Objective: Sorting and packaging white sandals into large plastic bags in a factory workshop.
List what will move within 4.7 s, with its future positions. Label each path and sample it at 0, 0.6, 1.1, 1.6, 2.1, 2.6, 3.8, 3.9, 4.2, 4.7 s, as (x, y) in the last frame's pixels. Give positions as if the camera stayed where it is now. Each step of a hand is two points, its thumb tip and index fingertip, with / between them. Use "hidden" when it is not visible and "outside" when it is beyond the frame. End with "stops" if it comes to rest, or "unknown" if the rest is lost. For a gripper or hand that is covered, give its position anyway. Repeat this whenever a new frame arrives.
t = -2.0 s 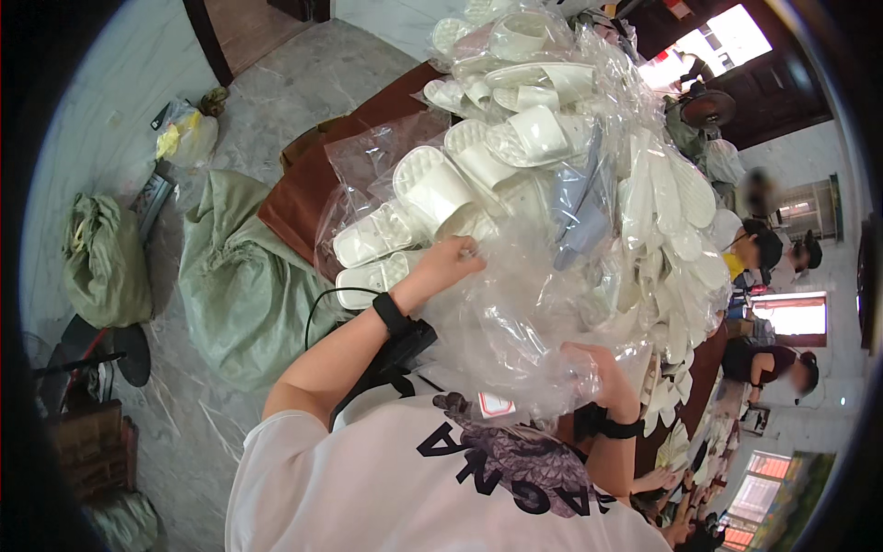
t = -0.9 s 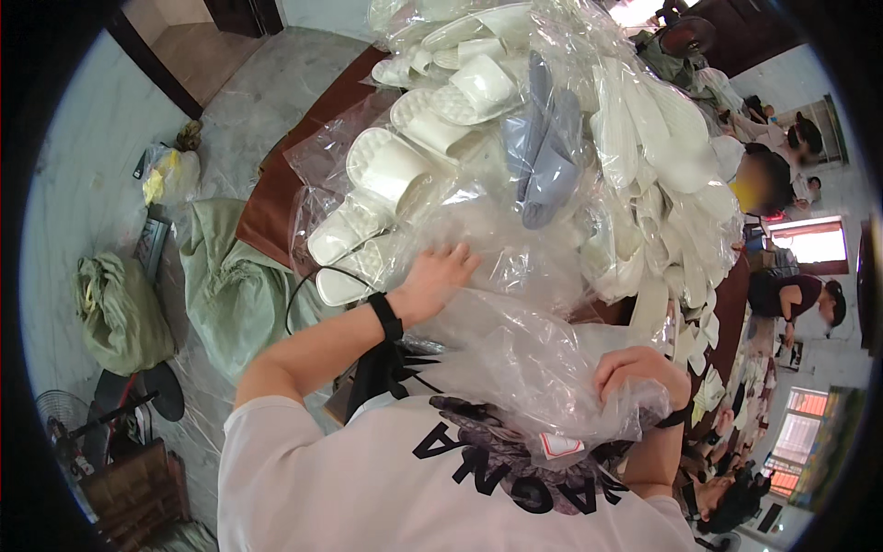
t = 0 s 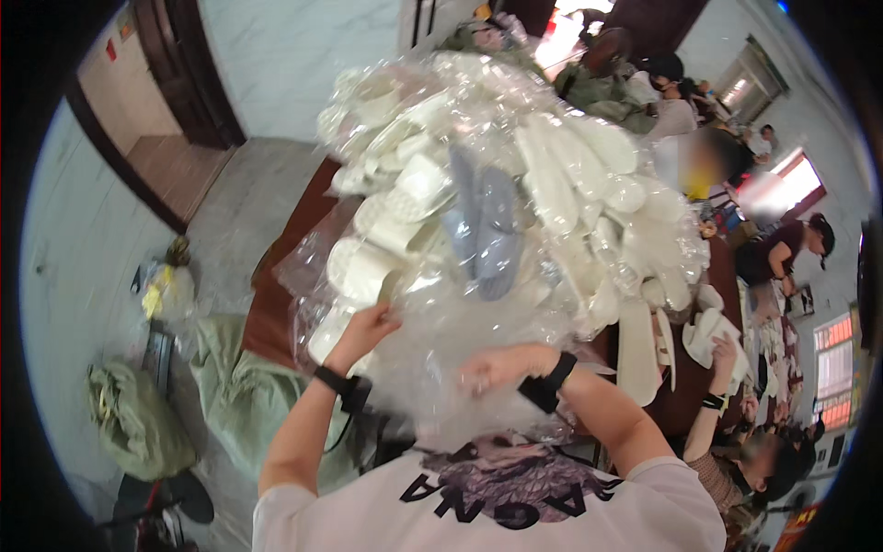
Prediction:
bundle of clear plastic bags: (455, 359) (494, 382) (497, 387) (514, 402) (529, 417) (617, 422) (513, 385) (512, 390) (523, 392) (526, 388)
bagged pair of blue sandals: (481, 224) (481, 224) (481, 224) (481, 224) (520, 309) (580, 262) (541, 307) stops
left hand: (401, 325)/(392, 310) (461, 396)/(466, 377) (465, 396)/(474, 376) (503, 445)/(517, 404) (489, 362)/(531, 344) (523, 260)/(573, 246) (492, 344)/(505, 334) (490, 354)/(505, 342) (469, 368)/(494, 352) (454, 365)/(473, 343)
right hand: (471, 388)/(461, 387) (512, 364)/(493, 331) (523, 374)/(508, 359) (543, 390)/(533, 362) (576, 418)/(572, 399) (679, 420)/(679, 410) (485, 325)/(475, 299) (483, 326)/(474, 301) (492, 324)/(491, 299) (554, 406)/(584, 385)

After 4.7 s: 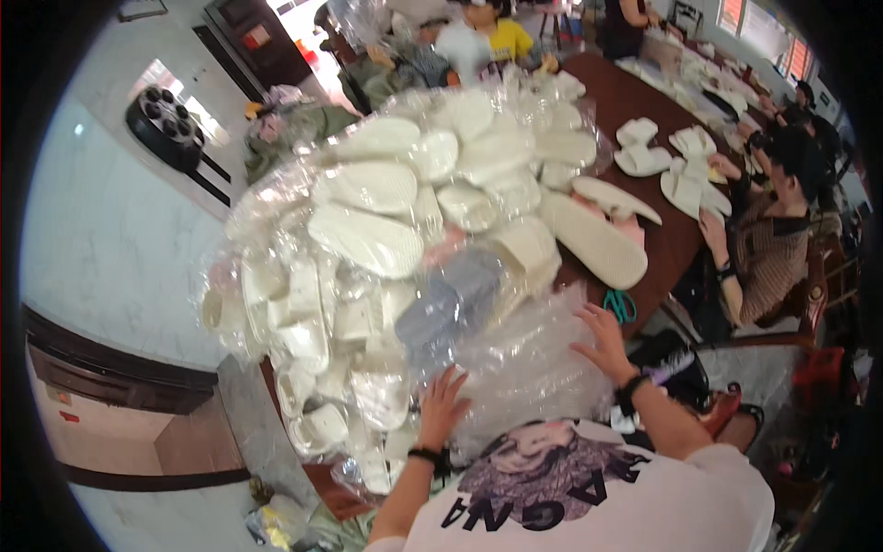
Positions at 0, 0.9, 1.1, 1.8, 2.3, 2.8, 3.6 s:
bundle of clear plastic bags: (531, 370) (646, 294) (683, 183) (613, 56) (598, 72) (613, 72) (613, 72)
clear plastic bag: hidden hidden hidden (645, 227) (618, 257) (653, 242) (650, 287)
left hand: (469, 402)/(464, 376) (480, 399)/(464, 368) (486, 397)/(469, 371) (475, 289)/(460, 278) (469, 278)/(455, 266) (467, 361)/(452, 345) (504, 410)/(500, 395)
right hand: (575, 350)/(581, 310) (720, 231)/(721, 219) (758, 156)/(748, 145) (632, 77)/(636, 82) (621, 100)/(618, 117) (623, 103)/(613, 105) (689, 230)/(628, 231)

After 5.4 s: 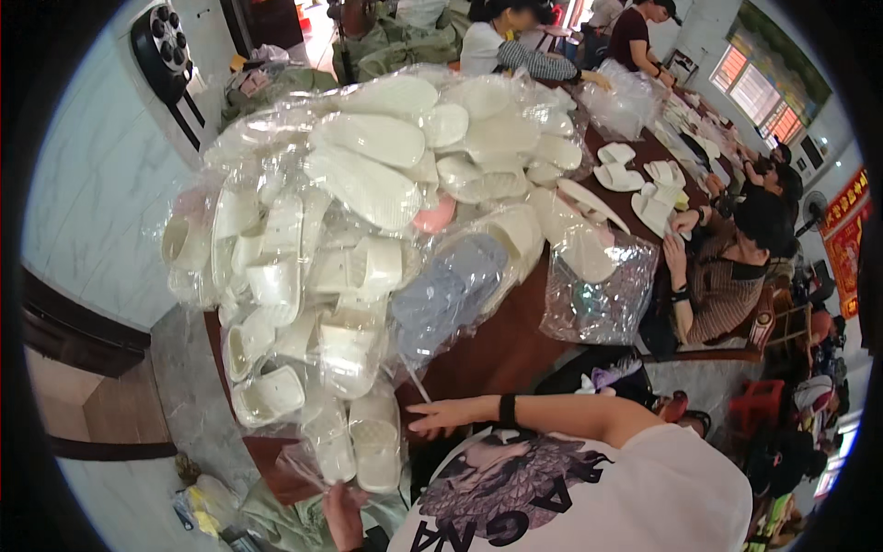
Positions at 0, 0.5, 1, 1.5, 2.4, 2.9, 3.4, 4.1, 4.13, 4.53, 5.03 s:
clear plastic bag: (597, 287) (597, 287) (628, 287) hidden hidden hidden hidden hidden hidden hidden (675, 238)
pair of white sandals: (353, 435) (400, 429) (469, 355) stops
clear plastic bag: (348, 442) (399, 434) (464, 363) (476, 359) stops
white cloth: hidden hidden (578, 397) (578, 397) (578, 397) (578, 397) (578, 397) (581, 401) (583, 402) (560, 407) (567, 418)
left hand: (337, 485)/(342, 485) (450, 457)/(456, 439) (525, 349)/(519, 346) (484, 430)/(486, 422) (459, 470)/(462, 464) (496, 420)/(500, 418) (455, 443)/(455, 442) (455, 415)/(451, 410) (456, 413)/(453, 406) (452, 426)/(449, 418) (472, 424)/(468, 415)
right hand: (414, 428)/(410, 407) (481, 353)/(481, 333) (597, 261)/(597, 256) (625, 95)/(617, 81) (553, 471)/(554, 469) (560, 468)/(567, 465) (537, 467)/(546, 463) (560, 430)/(565, 432) (566, 419)/(571, 422) (554, 408)/(555, 404) (562, 399)/(586, 397)

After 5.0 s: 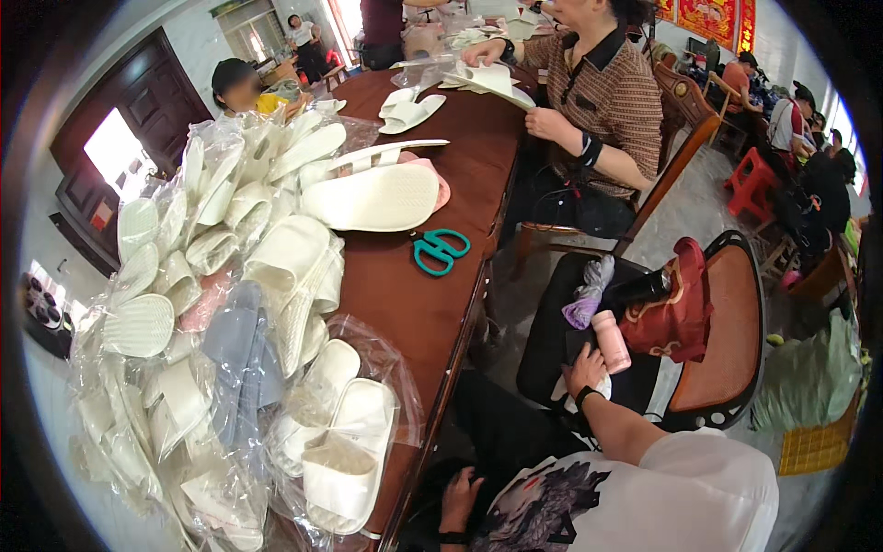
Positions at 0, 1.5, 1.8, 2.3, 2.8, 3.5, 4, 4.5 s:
white cloth: (579, 389) (582, 388) (586, 397) (528, 377) hidden hidden (586, 451) (500, 421)
left hand: (481, 480)/(471, 471) (474, 496)/(465, 485) (473, 496)/(464, 486) (474, 497)/(466, 488) (484, 483)/(477, 475) (478, 478)/(471, 473) (475, 482)/(472, 468) (475, 485)/(465, 476)
right hand: (566, 369)/(589, 344) (569, 366)/(595, 345) (571, 368)/(598, 347) (543, 360)/(537, 336) unknown

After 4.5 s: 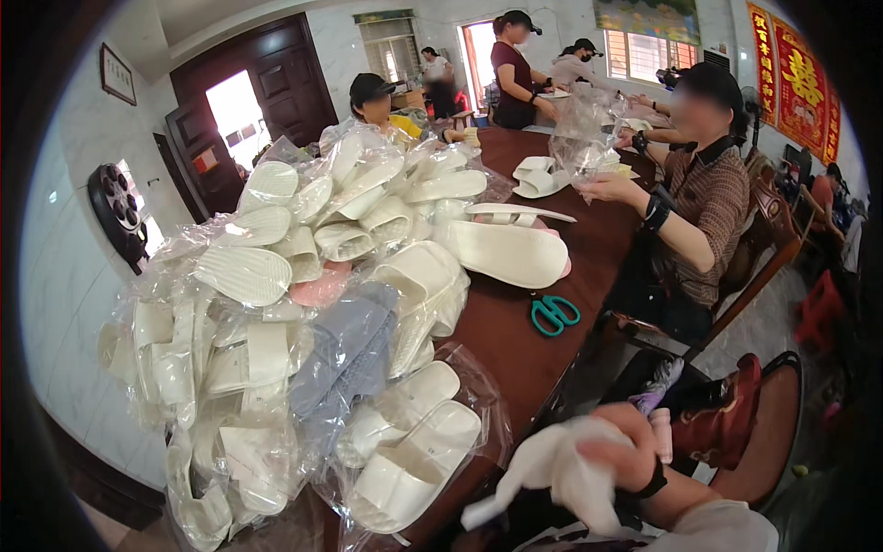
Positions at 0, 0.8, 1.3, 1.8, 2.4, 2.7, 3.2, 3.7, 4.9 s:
pair of white sandals: (407, 444) (407, 444) (407, 444) (397, 459) (394, 485) (425, 454) (408, 466) (410, 459) (437, 437)
clear plastic bag: (414, 447) (414, 447) (414, 447) (403, 461) (400, 487) (418, 476) (407, 478) (407, 472) (422, 485)
white cloth: (563, 469) (621, 448) stops
left hand: (485, 539)/(478, 529) outside/(335, 515) unknown
right hand: (576, 443)/(571, 447) (581, 427)/(571, 415) (568, 425)/(558, 420) (443, 409)/(433, 397) (420, 476)/(393, 466) (430, 452)/(428, 440) (415, 467)/(414, 449) (412, 460)/(409, 442) (443, 436)/(452, 412)

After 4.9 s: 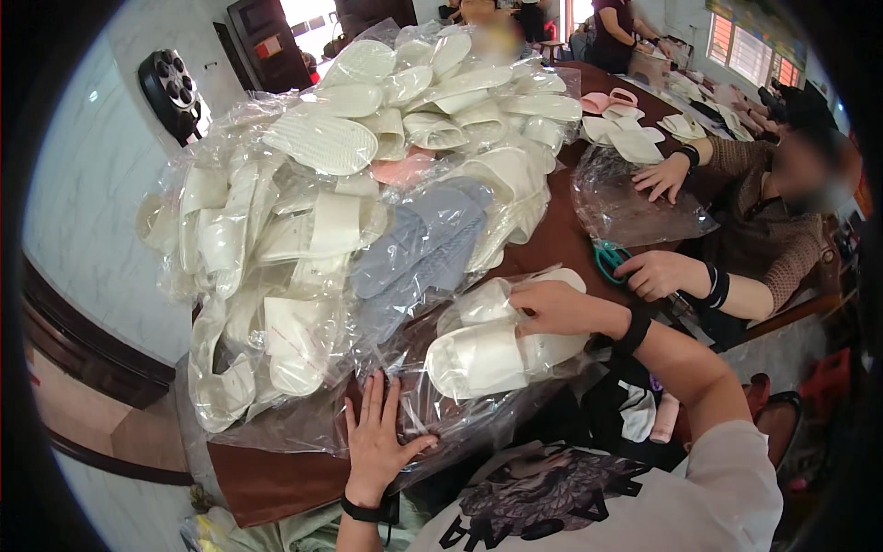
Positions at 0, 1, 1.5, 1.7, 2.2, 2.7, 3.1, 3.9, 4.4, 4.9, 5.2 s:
clear plastic bag: (635, 200) (635, 200) (635, 200) (635, 200) (635, 200) (635, 200) (638, 198) (630, 160) (440, 386) (472, 397) (475, 388)
pair of white sandals: (504, 335) (641, 133) (619, 132) (625, 131) (625, 131) (625, 131) (625, 131) (625, 131) hidden hidden hidden
clear plastic bag: (472, 379) (489, 354) (483, 347) (491, 346) (486, 351) (487, 348) (490, 346) (481, 353) (462, 414) (467, 408) (466, 407)
teal-handled scissors: (610, 259) (610, 259) (610, 259) (610, 259) (608, 251) (567, 178) (599, 218) stops
left hand: (436, 440)/(393, 381) (434, 426)/(387, 374) (431, 430)/(389, 376) (434, 429)/(388, 377) (432, 425)/(388, 376) (434, 428)/(391, 378) (432, 426)/(387, 373) (434, 422)/(391, 372) (373, 394)/(358, 373) (374, 383)/(366, 372) (373, 386)/(361, 367)
right hand: (511, 336)/(524, 316) (659, 135)/(655, 128) (624, 121)/(630, 115) (607, 214)/(612, 206) (598, 233)/(602, 229) (567, 165)/(567, 159) (646, 229)/(648, 222) (671, 157)/(666, 154) (551, 351)/(555, 347) (526, 375)/(523, 378) (507, 376)/(480, 375)

